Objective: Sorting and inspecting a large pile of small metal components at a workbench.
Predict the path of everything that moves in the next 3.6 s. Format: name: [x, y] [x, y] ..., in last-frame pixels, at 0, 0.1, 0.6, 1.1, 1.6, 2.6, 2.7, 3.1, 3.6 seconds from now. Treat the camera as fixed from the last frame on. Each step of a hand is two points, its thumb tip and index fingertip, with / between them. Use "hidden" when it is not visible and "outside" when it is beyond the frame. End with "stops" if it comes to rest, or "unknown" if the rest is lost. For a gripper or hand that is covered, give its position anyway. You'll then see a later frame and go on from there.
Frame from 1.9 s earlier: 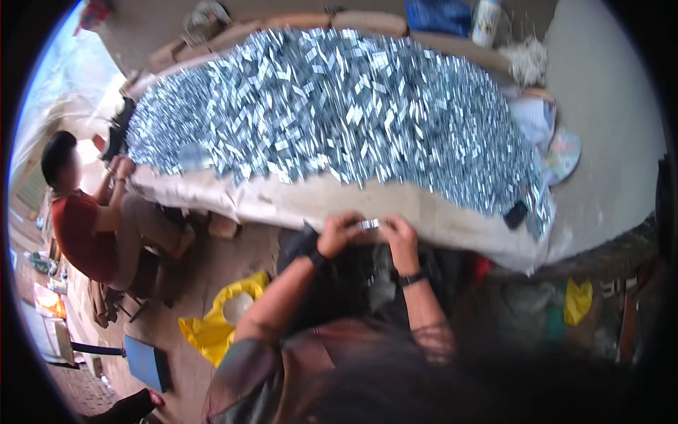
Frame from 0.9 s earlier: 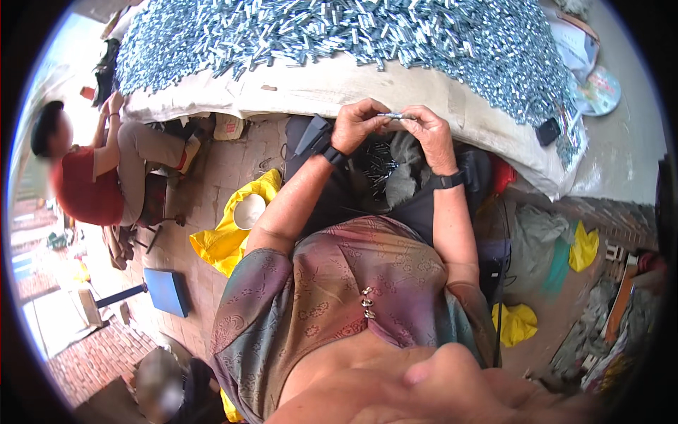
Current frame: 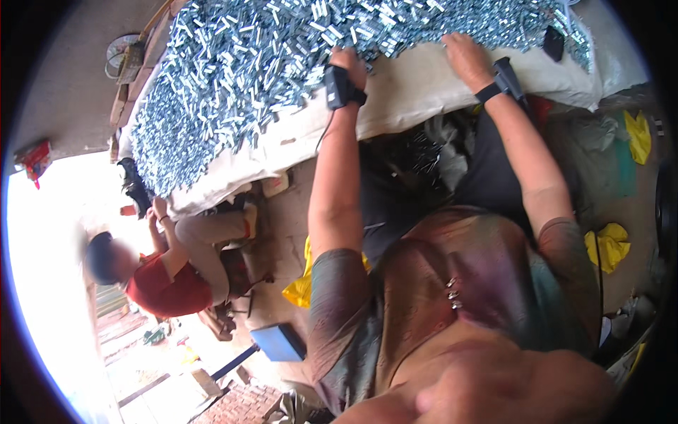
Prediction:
left hand: [362, 59]/[355, 56] [369, 58]/[364, 54] [367, 81]/[365, 72] [376, 92]/[379, 89] [377, 92]/[383, 90] [384, 91]/[386, 87] [391, 90]/[392, 88] [417, 99]/[417, 96] [267, 224]/[193, 126]
right hand: [449, 48]/[446, 41] [456, 46]/[452, 39] [452, 43]/[452, 43] [408, 90]/[407, 90] [411, 93]/[406, 91] [409, 92]/[407, 89] [413, 95]/[410, 89] [440, 87]/[439, 81] [527, 196]/[535, 65]

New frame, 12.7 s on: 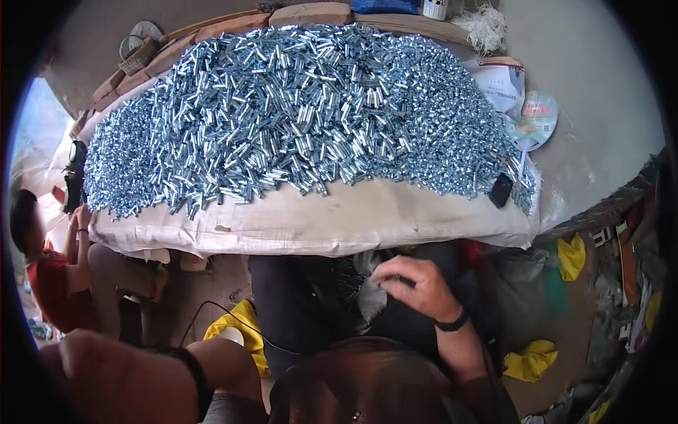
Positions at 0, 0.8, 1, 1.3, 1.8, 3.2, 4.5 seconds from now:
small metal cone nut: hidden hidden [403, 195] [404, 196] [390, 203] [351, 229] hidden
right hand: [384, 286]/[382, 274] [427, 195]/[429, 184] [405, 199]/[404, 191] [406, 201]/[407, 191] [392, 207]/[392, 202] [352, 234]/[352, 222] [302, 275]/[303, 276]

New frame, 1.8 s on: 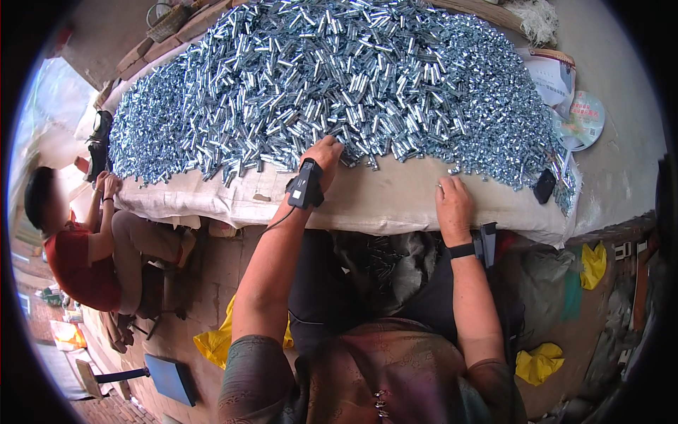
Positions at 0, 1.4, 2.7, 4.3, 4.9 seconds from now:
small metal cone nut: [439, 184] [400, 208] hidden hidden hidden
left hand: [336, 156]/[340, 150] [381, 212]/[383, 205] [387, 203]/[385, 199] [392, 168]/[393, 162] [397, 167]/[391, 164]
right hand: [440, 188]/[441, 183] [402, 213]/[401, 201] [357, 257]/[355, 258] [367, 260]/[369, 236] [341, 272]/[336, 244]

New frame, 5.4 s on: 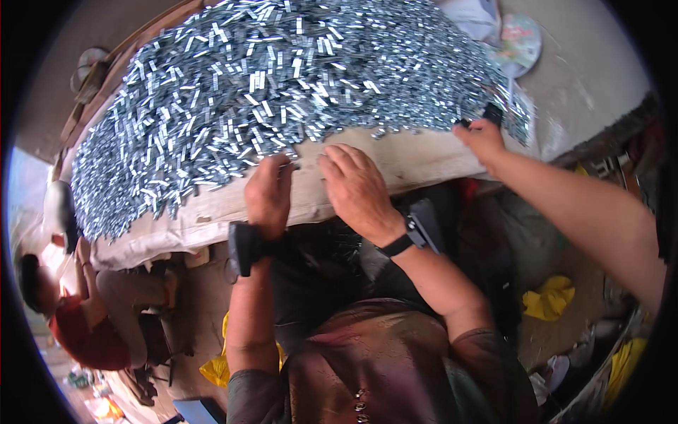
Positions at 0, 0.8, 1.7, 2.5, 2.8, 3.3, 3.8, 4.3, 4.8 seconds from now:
small metal cone nut: hidden hidden hidden hidden hidden hidden hidden [372, 148] [321, 192]
left hand: [292, 167]/[290, 161] [320, 233]/[320, 229] [280, 181]/[278, 169] [295, 192]/[299, 191] [294, 190]/[299, 189] [321, 194]/[317, 192] [284, 179]/[288, 173] [274, 172]/[276, 165] [293, 189]/[294, 185]
right hand: [333, 178]/[329, 160] [380, 169]/[381, 155] [370, 148]/[369, 148] [323, 200]/[321, 187] [324, 198]/[322, 186] [335, 198]/[332, 192] [401, 139]/[399, 132] [369, 155]/[371, 147] [323, 198]/[322, 187]

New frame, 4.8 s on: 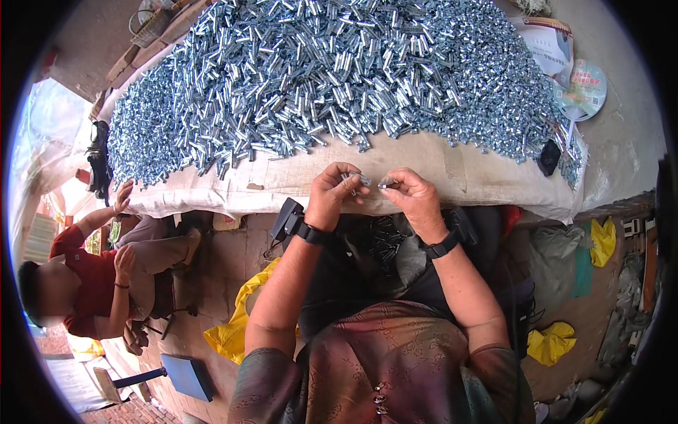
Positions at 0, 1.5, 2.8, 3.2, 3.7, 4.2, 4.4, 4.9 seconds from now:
silver metal sleeve: hidden hidden [342, 157] [359, 176] [363, 184] hidden hidden hidden
left hand: [356, 176]/[358, 172] [393, 211]/[393, 201] [348, 163]/[349, 149] [354, 174]/[356, 168] [352, 178]/[356, 174] [374, 189]/[375, 180] [381, 193]/[383, 185] [336, 146]/[340, 138]
right hand: [384, 192]/[385, 181] [448, 154]/[452, 143] [427, 165]/[426, 159] [380, 191]/[381, 178] [377, 192]/[377, 181] [385, 194]/[385, 187] [415, 172]/[417, 163] [434, 152]/[434, 146]

